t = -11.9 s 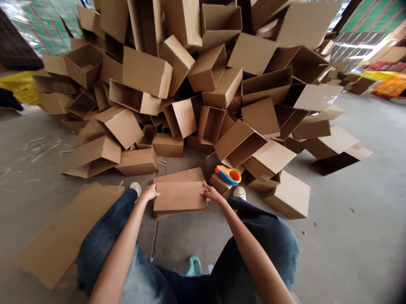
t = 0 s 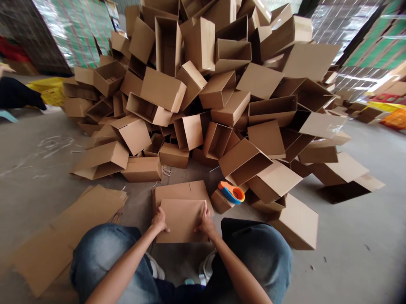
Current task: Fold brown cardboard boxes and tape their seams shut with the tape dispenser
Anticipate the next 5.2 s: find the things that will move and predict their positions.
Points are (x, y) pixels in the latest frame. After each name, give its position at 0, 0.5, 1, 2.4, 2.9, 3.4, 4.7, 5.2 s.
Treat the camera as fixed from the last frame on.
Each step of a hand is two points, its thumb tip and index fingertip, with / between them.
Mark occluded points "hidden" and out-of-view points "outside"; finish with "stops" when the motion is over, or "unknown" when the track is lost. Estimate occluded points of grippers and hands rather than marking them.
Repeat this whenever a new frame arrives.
brown cardboard box: (183, 220) (183, 213) (181, 207) (182, 209) stops
left hand: (168, 233)/(160, 208) (171, 208)/(162, 201) (160, 197)/(162, 198) (168, 210)/(162, 208) (168, 212)/(163, 210) (169, 210)/(163, 209) (168, 215)/(162, 211) unknown
right hand: (196, 231)/(206, 202) (201, 205)/(202, 201) (209, 200)/(205, 202) unknown

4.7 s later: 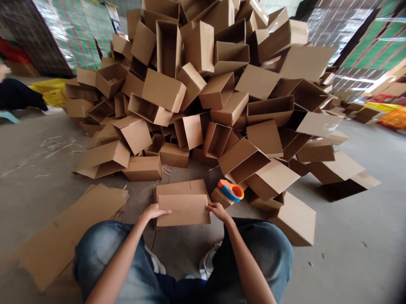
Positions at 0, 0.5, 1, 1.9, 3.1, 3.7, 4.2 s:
right hand: (206, 205)/(208, 213) (208, 207)/(208, 212) (204, 205)/(205, 211) (203, 204)/(203, 208) (204, 202)/(204, 193) (187, 214)/(186, 200) (197, 202)/(196, 189)

